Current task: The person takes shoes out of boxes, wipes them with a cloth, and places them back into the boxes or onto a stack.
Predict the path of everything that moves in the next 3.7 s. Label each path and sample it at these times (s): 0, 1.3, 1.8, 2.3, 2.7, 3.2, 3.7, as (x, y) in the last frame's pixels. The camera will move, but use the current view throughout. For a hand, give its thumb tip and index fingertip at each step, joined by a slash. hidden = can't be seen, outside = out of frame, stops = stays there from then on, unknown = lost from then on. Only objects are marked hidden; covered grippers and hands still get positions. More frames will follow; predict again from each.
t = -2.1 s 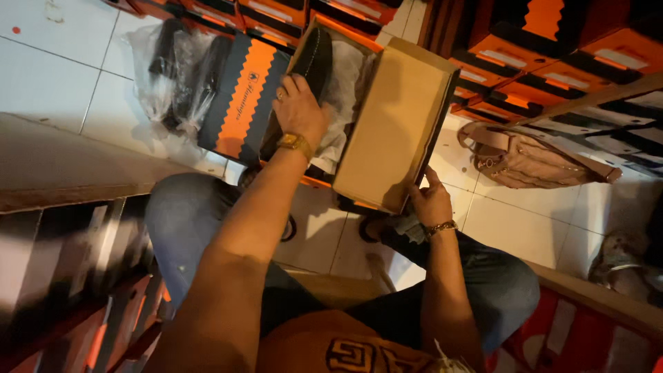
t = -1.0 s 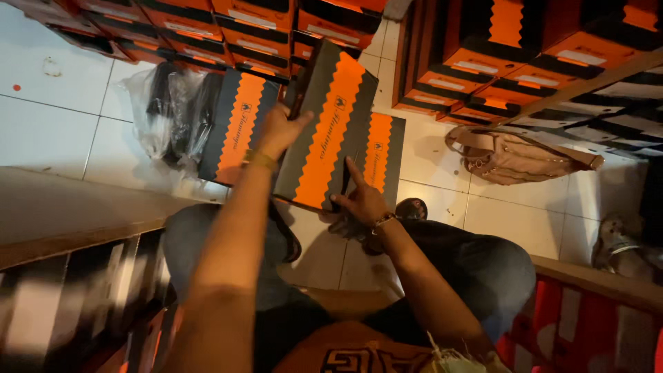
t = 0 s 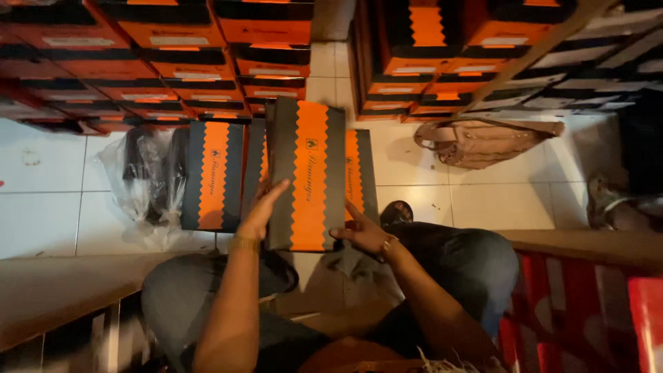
black and orange shoe box: (307, 174) (297, 159) stops
black and orange shoe box: (213, 174) (213, 174) (213, 174) (213, 174) (218, 166) (235, 171) (244, 173)
grey cloth: (354, 261) (421, 211) (414, 200) (401, 216) (404, 222) (390, 215) (399, 219)
left hand: (288, 183)/(272, 182) outside outside/(447, 4) (251, 163)/(226, 170) (210, 176)/(186, 180) (204, 165)/(202, 178) (241, 183)/(221, 197)
right hand: (331, 238)/(345, 201) (422, 175)/(428, 153) (418, 172)/(421, 155) (395, 180)/(394, 166) (394, 187)/(393, 173) (384, 190)/(385, 179) (393, 194)/(395, 179)

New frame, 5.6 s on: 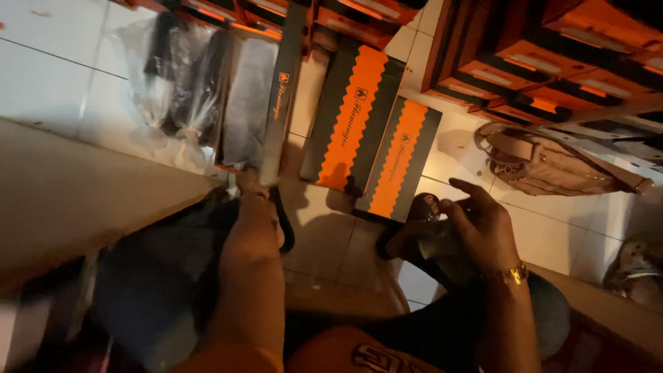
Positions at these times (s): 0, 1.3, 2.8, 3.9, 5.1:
black and orange shoe box: (259, 102) (405, 190) (418, 256) stops
black shoe: hidden hidden (381, 200) (358, 188) (214, 244)
white shoe bag: (249, 104) (378, 173) (397, 182) (365, 180) (438, 143)
grey cloth: (443, 249) (437, 292) (392, 243) (391, 243) (483, 210)
left hand: (284, 216)/(284, 199) (366, 228)/(370, 220) (388, 202)/(381, 193) (367, 204)/(359, 186) (153, 280)/(145, 277)
right hand: (443, 210)/(450, 189) (430, 268)/(425, 228) (387, 211)/(394, 201) (386, 212)/(380, 208) (536, 207)/(533, 203)

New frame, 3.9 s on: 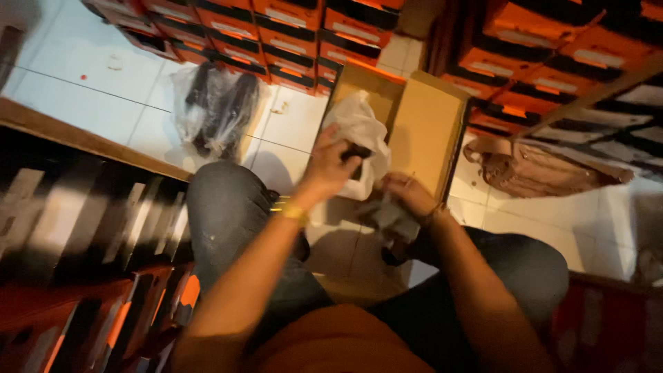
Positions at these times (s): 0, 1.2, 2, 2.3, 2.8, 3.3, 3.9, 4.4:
black shoe: (354, 153) (241, 131) (391, 129) (368, 138) (374, 151) (361, 149) (340, 169) (421, 74)
white shoe bag: (357, 135) (419, 121) (436, 155) (438, 124) stops
grey cloth: (390, 216) (469, 182) (407, 217) (438, 178) (398, 101) (439, 193) (390, 217) (515, 55)
left hand: (363, 166)/(355, 154) (196, 156)/(191, 154) (374, 205)/(369, 196) (360, 196)/(367, 191) (376, 189)/(377, 188) (352, 189)/(356, 187) (343, 201)/(345, 200) (398, 135)/(397, 130)
right hand: (382, 185)/(377, 185) (512, 170)/(510, 169) (416, 159)/(403, 138) (455, 178)/(437, 165) (431, 144)/(418, 106) (440, 212)/(443, 183) (403, 221)/(397, 214) (531, 76)/(553, 15)

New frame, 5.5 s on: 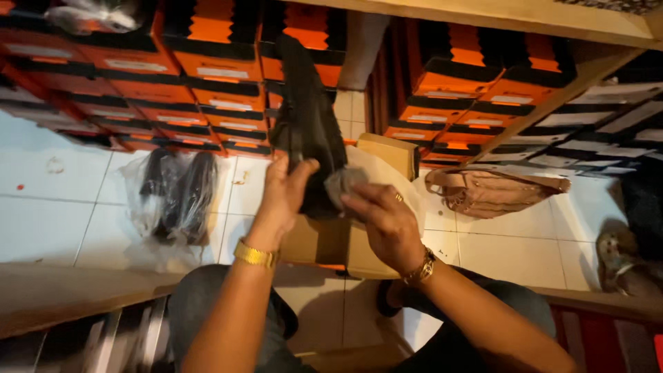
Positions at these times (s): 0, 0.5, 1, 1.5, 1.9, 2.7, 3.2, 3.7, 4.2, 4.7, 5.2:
black shoe: (309, 130) (330, 158) (336, 153) (329, 171) (331, 173) (323, 174) (300, 158) (319, 167) (319, 168) (319, 168) (307, 159)
grey cloth: (347, 189) (370, 174) (371, 161) (361, 158) (367, 158) (359, 164) (353, 180) (367, 168) (361, 167) (357, 162) (348, 156)
left hand: (319, 168)/(321, 167) (366, 215)/(344, 172) (372, 214)/(343, 169) (357, 217)/(327, 165) (357, 215)/(335, 179) (351, 198)/(327, 174) (314, 167)/(303, 157) (345, 182)/(326, 172) (346, 179)/(328, 172) (339, 184)/(324, 171) (310, 166)/(305, 152)
right hand: (372, 212)/(346, 202) (385, 200)/(369, 162) (386, 199)/(371, 160) (377, 204)/(366, 161) (381, 202)/(370, 160) (371, 204)/(360, 169) (381, 206)/(357, 183) (393, 188)/(372, 164) (388, 193)/(365, 170) (385, 194)/(363, 169) (360, 203)/(338, 193)

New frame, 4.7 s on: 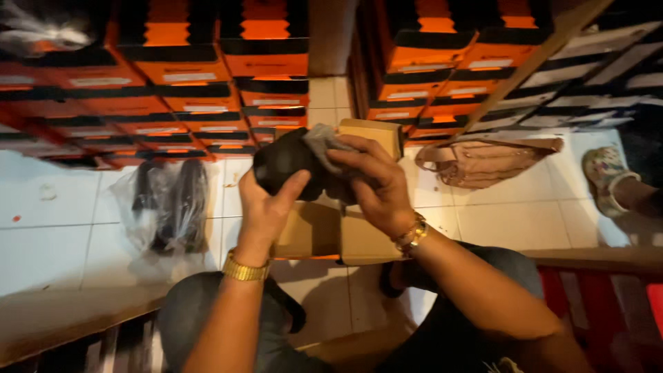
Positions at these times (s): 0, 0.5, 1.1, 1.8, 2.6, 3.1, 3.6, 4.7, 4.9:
black shoe: (290, 164) (275, 157) (247, 151) (272, 167) (252, 156) (262, 150) (248, 154) (283, 168) (298, 196)
grey cloth: (326, 153) (317, 147) (297, 144) (344, 133) (352, 139) (316, 192) (346, 177) (413, 238) (379, 289)
left hand: (312, 177)/(297, 167) (278, 164)/(272, 149) (228, 154)/(224, 137) (232, 193)/(242, 175) (182, 185)/(184, 145) (239, 181)/(218, 147) (197, 176)/(191, 147) (343, 229)/(322, 217) (351, 271)/(350, 253)
right hand: (361, 181)/(333, 160) (336, 194)/(311, 187) (315, 181)/(293, 170) (364, 160)/(344, 142) (366, 163)/(352, 139) (336, 193)/(327, 178) (353, 182)/(347, 169) (384, 236)/(374, 211) (367, 299)/(353, 232)

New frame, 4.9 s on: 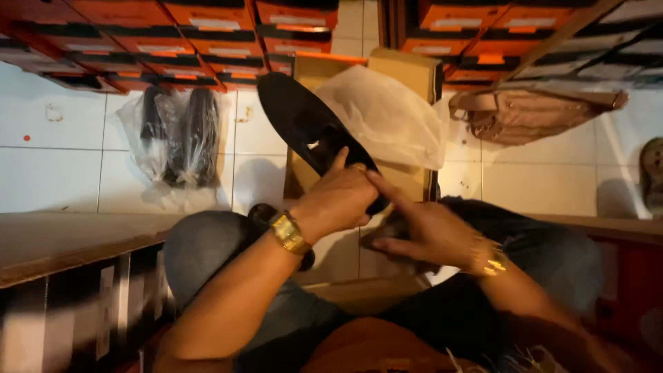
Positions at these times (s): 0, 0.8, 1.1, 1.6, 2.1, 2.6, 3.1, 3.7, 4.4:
black and orange shoe box: (360, 140) (360, 140) (387, 153) (374, 163) (310, 144) (300, 162) stops
black shoe: (316, 135) (572, 123) (623, 152) (534, 182) (487, 202) (466, 265) (407, 260) (393, 248) (362, 270)
white shoe bag: (381, 114) (381, 114) (408, 112) (393, 104) (319, 109) (311, 103) (306, 137) (338, 147) (308, 178)
grey cloth: (399, 243) (524, 241) (558, 271) (520, 292) (497, 311) (561, 363) (486, 341) (455, 316) hidden
left hand: (367, 221)/(367, 203) (392, 188)/(406, 131) (391, 82)/(391, 94) (369, 146)/(351, 120) (280, 171)/(261, 156) (332, 159)/(335, 151) (355, 172)/(339, 185) (360, 181)/(361, 168) (393, 200)/(391, 197)
right hand: (385, 252)/(376, 180) (570, 223)/(602, 191) (599, 256)/(633, 251) (540, 275)/(568, 272) (508, 292)/(521, 258) outside/(536, 355) (450, 355)/(462, 330) (436, 336)/(444, 302) (400, 349)/(420, 335)

